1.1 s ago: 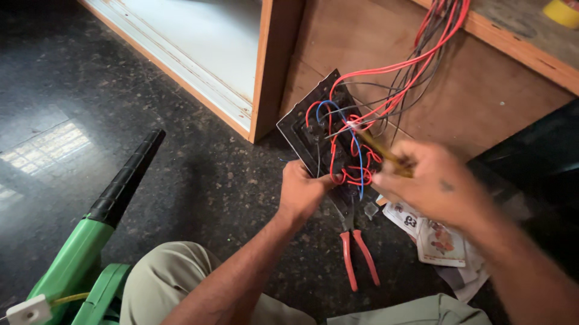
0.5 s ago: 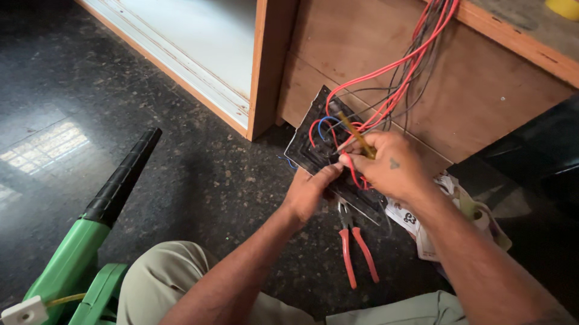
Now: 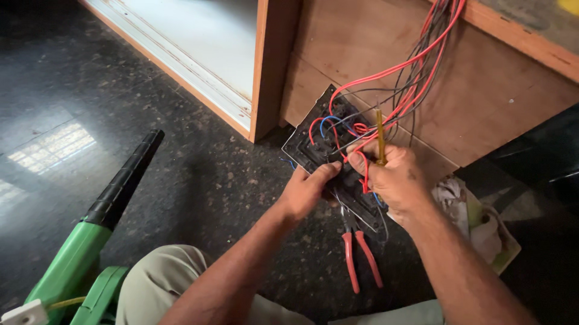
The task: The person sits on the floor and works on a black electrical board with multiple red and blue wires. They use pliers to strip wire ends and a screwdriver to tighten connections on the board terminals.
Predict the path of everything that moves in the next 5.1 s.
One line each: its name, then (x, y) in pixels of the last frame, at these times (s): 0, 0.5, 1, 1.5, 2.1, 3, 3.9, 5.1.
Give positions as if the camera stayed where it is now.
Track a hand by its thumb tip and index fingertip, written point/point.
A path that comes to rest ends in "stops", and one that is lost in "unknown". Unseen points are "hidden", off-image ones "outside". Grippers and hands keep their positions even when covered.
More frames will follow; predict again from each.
black electrical switchboard: (335, 155) (345, 146) (337, 130) stops
yellow screwdriver: (381, 144) (385, 164) (365, 172) (366, 170) (366, 158) (363, 174) (360, 181) (367, 166)
red wire with stripped end: (389, 124) (399, 120) (382, 119) (372, 117) (360, 110) (352, 111) (356, 116) (362, 119)
left hand: (335, 165)/(342, 169) (333, 155)/(337, 164) (303, 144)/(301, 186) (344, 157)/(341, 160) (328, 156)/(331, 158) (318, 153)/(323, 155) (322, 155)/(326, 158) (337, 159)/(337, 158)
right hand: (352, 158)/(351, 154) (354, 169)/(352, 166) (350, 172)/(353, 162) (349, 169)/(350, 163) (344, 159)/(343, 160) (335, 172)/(338, 158) (339, 166)/(346, 156) (344, 170)/(345, 168)

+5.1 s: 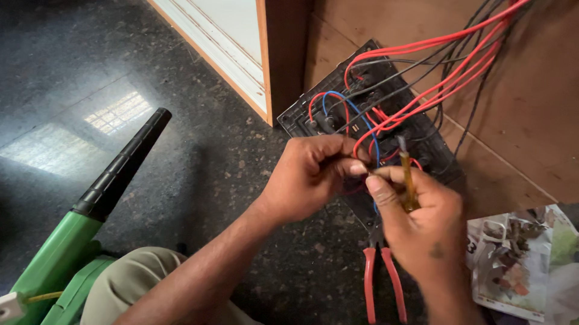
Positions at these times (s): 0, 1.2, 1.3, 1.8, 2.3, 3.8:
yellow screwdriver: (407, 179) (318, 253) stops
red-handled pliers: (380, 265) (380, 265) (378, 258) (414, 259) (398, 235) (384, 254)
red wire with stripped end: (407, 108) (389, 83) (386, 81) (391, 78) (394, 78) (417, 78)
left hand: (360, 166)/(362, 163) (333, 132)/(336, 126) (331, 127)/(334, 122) (331, 129)/(330, 128) (334, 132)/(337, 134) (354, 147)/(357, 147)
right hand: (371, 181)/(374, 177) (362, 278)/(394, 245) (355, 276)/(390, 229) (397, 276)/(393, 247) (403, 270)/(401, 236) (376, 248)/(381, 244)

